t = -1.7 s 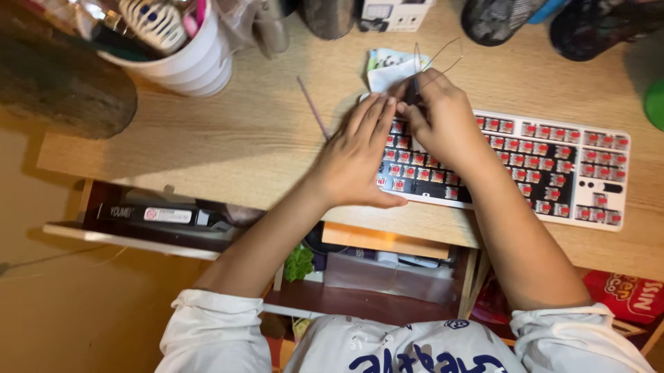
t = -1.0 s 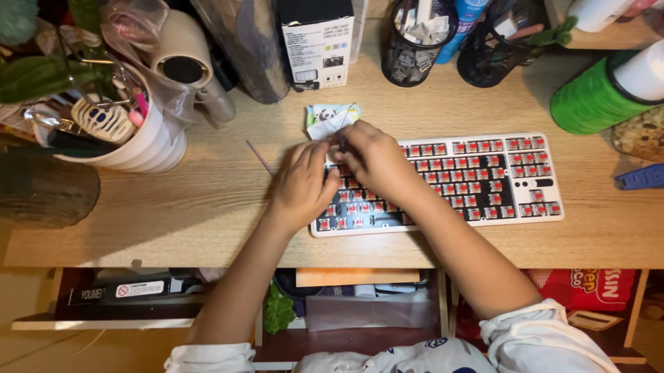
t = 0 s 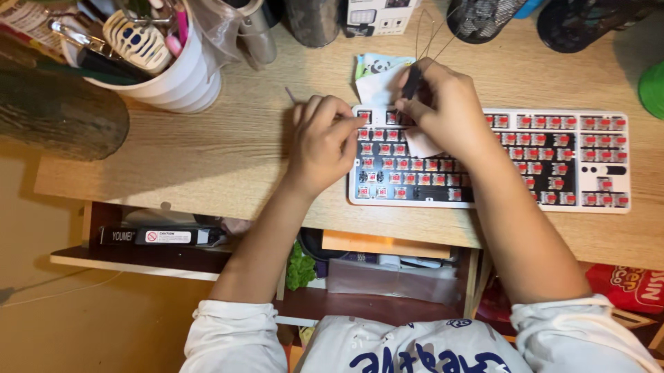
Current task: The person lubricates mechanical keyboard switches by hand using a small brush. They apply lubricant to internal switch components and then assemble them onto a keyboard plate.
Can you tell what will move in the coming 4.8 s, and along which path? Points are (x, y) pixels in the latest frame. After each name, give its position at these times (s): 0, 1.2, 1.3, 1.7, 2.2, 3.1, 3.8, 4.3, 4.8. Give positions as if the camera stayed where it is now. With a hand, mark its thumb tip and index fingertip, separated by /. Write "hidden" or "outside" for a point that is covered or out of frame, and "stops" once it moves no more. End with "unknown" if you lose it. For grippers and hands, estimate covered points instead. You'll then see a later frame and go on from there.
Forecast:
black-handled wire switch puller: (412, 82) (373, 114) (372, 113) (371, 106) (371, 110) (425, 120) (425, 128) (425, 141) (425, 141)
thin lilac brush: (293, 98) (293, 98) (293, 98) (293, 98) (293, 98) (293, 98) (293, 98) (293, 98) (291, 124)
red-stem keyboard switch: (364, 135) hidden hidden hidden hidden (401, 134) (409, 140) (314, 141) (297, 144)
left hand: (353, 132)/(362, 124) (351, 138)/(355, 128) (350, 138)/(356, 127) (352, 137)/(358, 124) (357, 139)/(363, 118) (402, 139)/(397, 125) (408, 145)/(407, 131) (321, 142)/(311, 131) (302, 146)/(300, 131)
right hand: (401, 108)/(400, 89) (367, 133)/(372, 115) (365, 131)/(371, 112) (363, 123)/(367, 102) (367, 126)/(368, 108) (419, 139)/(423, 132) (428, 139)/(435, 132) (337, 148)/(331, 132) (312, 145)/(315, 129)

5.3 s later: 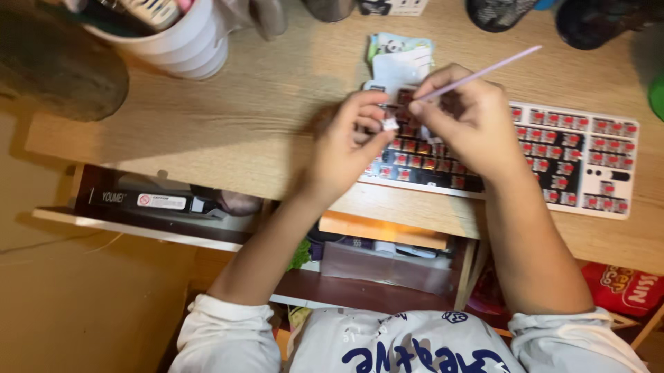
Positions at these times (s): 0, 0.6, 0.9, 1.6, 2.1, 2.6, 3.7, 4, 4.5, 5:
thin lilac brush: (472, 77) (581, 86) (607, 87) (596, 81) (581, 82) (580, 90) (562, 79) (543, 78) (543, 77) (537, 72)
red-stem keyboard switch: (390, 123) (465, 118) (469, 124) (472, 123) (471, 123) (462, 120) (463, 121) (460, 115) stops
left hand: (391, 134)/(384, 96) (464, 129)/(465, 91) (466, 129)/(477, 95) (472, 131)/(469, 98) (468, 132)/(464, 103) (469, 131)/(465, 103) (466, 128)/(464, 106) (465, 123)/(466, 103) (459, 125)/(465, 103) (459, 121)/(461, 103)
right hand: (415, 109)/(419, 102) (517, 102)/(525, 103) (520, 97)/(528, 98) (515, 96)/(527, 94) (512, 96)/(523, 93) (505, 101)/(515, 103) (494, 95)/(504, 98) (487, 95)/(498, 94) (491, 92)/(496, 93) (495, 92)/(498, 92)

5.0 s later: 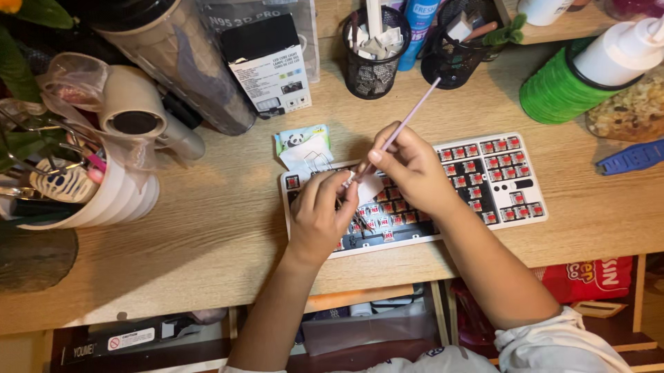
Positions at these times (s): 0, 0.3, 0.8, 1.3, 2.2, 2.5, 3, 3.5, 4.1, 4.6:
thin lilac brush: (400, 125) (401, 126) (398, 129) (384, 143) (376, 140) (383, 139) (377, 133) (393, 127) (363, 132) (371, 159)
red-stem keyboard switch: (349, 179) (350, 176) (338, 177) (328, 183) (332, 184) (332, 186) (331, 182) (330, 182) (333, 180) (342, 179)
left hand: (354, 184)/(346, 172) (353, 178)/(346, 167) (342, 179)/(332, 168) (332, 183)/(325, 174) (336, 186)/(329, 177) (335, 187)/(329, 178) (336, 188)/(328, 176) (333, 185)/(328, 174) (337, 184)/(329, 166) (347, 188)/(337, 171)
right hand: (371, 153)/(376, 151) (383, 142)/(379, 147) (357, 155)/(364, 151) (348, 165)/(357, 162) (340, 164)/(351, 163) (342, 166)/(352, 162) (344, 161)/(352, 157) (353, 148)/(361, 145) (359, 150)/(352, 148) (370, 190)/(372, 175)

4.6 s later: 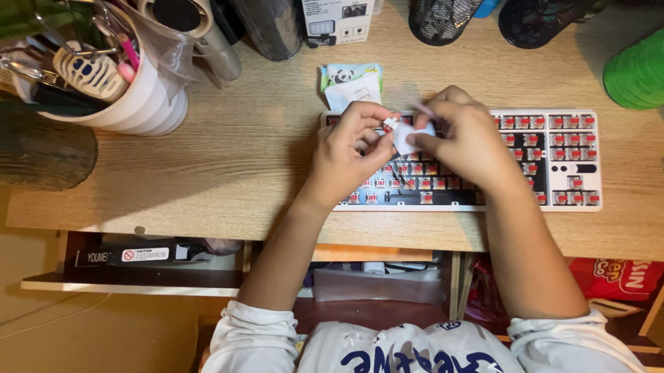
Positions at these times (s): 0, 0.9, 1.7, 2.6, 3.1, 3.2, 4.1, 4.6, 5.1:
thin lilac brush: (423, 110) (452, 97) (454, 94) (442, 105) (444, 112) (445, 111) (466, 87) (481, 80) (484, 81)
left hand: (393, 136)/(386, 113) (392, 133)/(400, 104) (393, 133)/(402, 101) (391, 133)/(385, 120) (389, 135)/(390, 108) (390, 136)/(389, 108) (393, 132)/(386, 98) (396, 136)/(383, 122) (392, 136)/(383, 119)
right hand: (413, 145)/(420, 128) (415, 121)/(415, 116) (420, 115)/(422, 108) (408, 120)/(411, 114) (412, 126)/(415, 116) (408, 126)/(413, 119) (442, 87)/(428, 88) (427, 95)/(443, 79) (419, 105)/(437, 100)

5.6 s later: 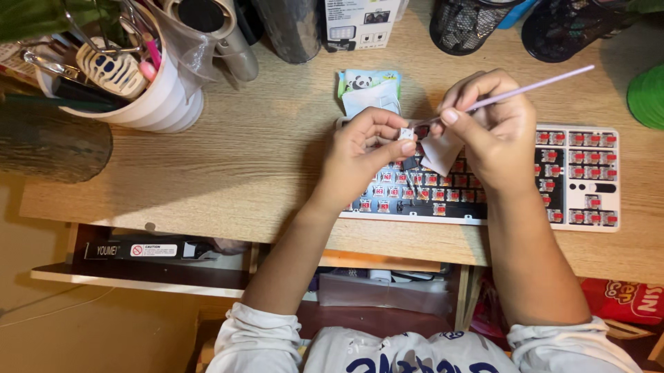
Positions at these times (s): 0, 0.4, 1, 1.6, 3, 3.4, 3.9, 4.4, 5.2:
thin lilac brush: (502, 96) (501, 92) (489, 97) (490, 95) (483, 108) (460, 97) (383, 108) stops
red-stem keyboard switch: (407, 135) (402, 126) (401, 124) (401, 126) (402, 128) (393, 123) (335, 127) (341, 131) (345, 135)
left hand: (409, 144)/(404, 125) (393, 124)/(411, 119) (398, 127)/(406, 118) (410, 141)/(411, 112) (401, 132)/(405, 116) (391, 129)/(397, 116) (336, 131)/(332, 124) (343, 135)/(338, 129) (346, 138)/(344, 132)
right hand: (445, 112)/(464, 106) (441, 111)/(460, 103) (432, 111)/(451, 107) (434, 114)/(455, 98) (430, 119)/(444, 117) (415, 119)/(429, 116) (365, 132)/(363, 125) (364, 141)/(363, 138) (356, 137)/(368, 131)

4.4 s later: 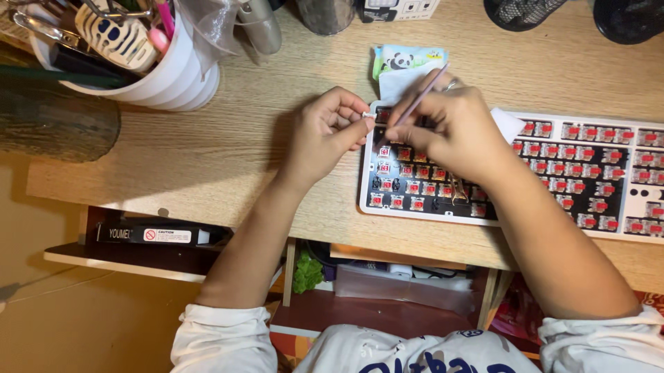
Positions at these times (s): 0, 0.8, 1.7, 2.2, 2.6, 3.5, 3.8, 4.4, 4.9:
thin lilac brush: (416, 102) (416, 98) (426, 87) (413, 105) (410, 107) (409, 107) (447, 76) (411, 98) (459, 52)
left hand: (370, 121)/(366, 114) (373, 123)/(371, 117) (372, 123)/(370, 120) (371, 123)/(368, 120) (371, 122)/(370, 119) (372, 122)/(372, 118) (359, 108)/(365, 108) (372, 125)/(369, 115) (376, 134)/(376, 122)
right hand: (395, 129)/(394, 125) (386, 123)/(399, 118) (394, 123)/(393, 116) (384, 132)/(389, 126) (381, 133)/(387, 127) (382, 129)/(389, 121) (408, 98)/(410, 95) (384, 127)/(397, 125) (421, 89)/(423, 89)

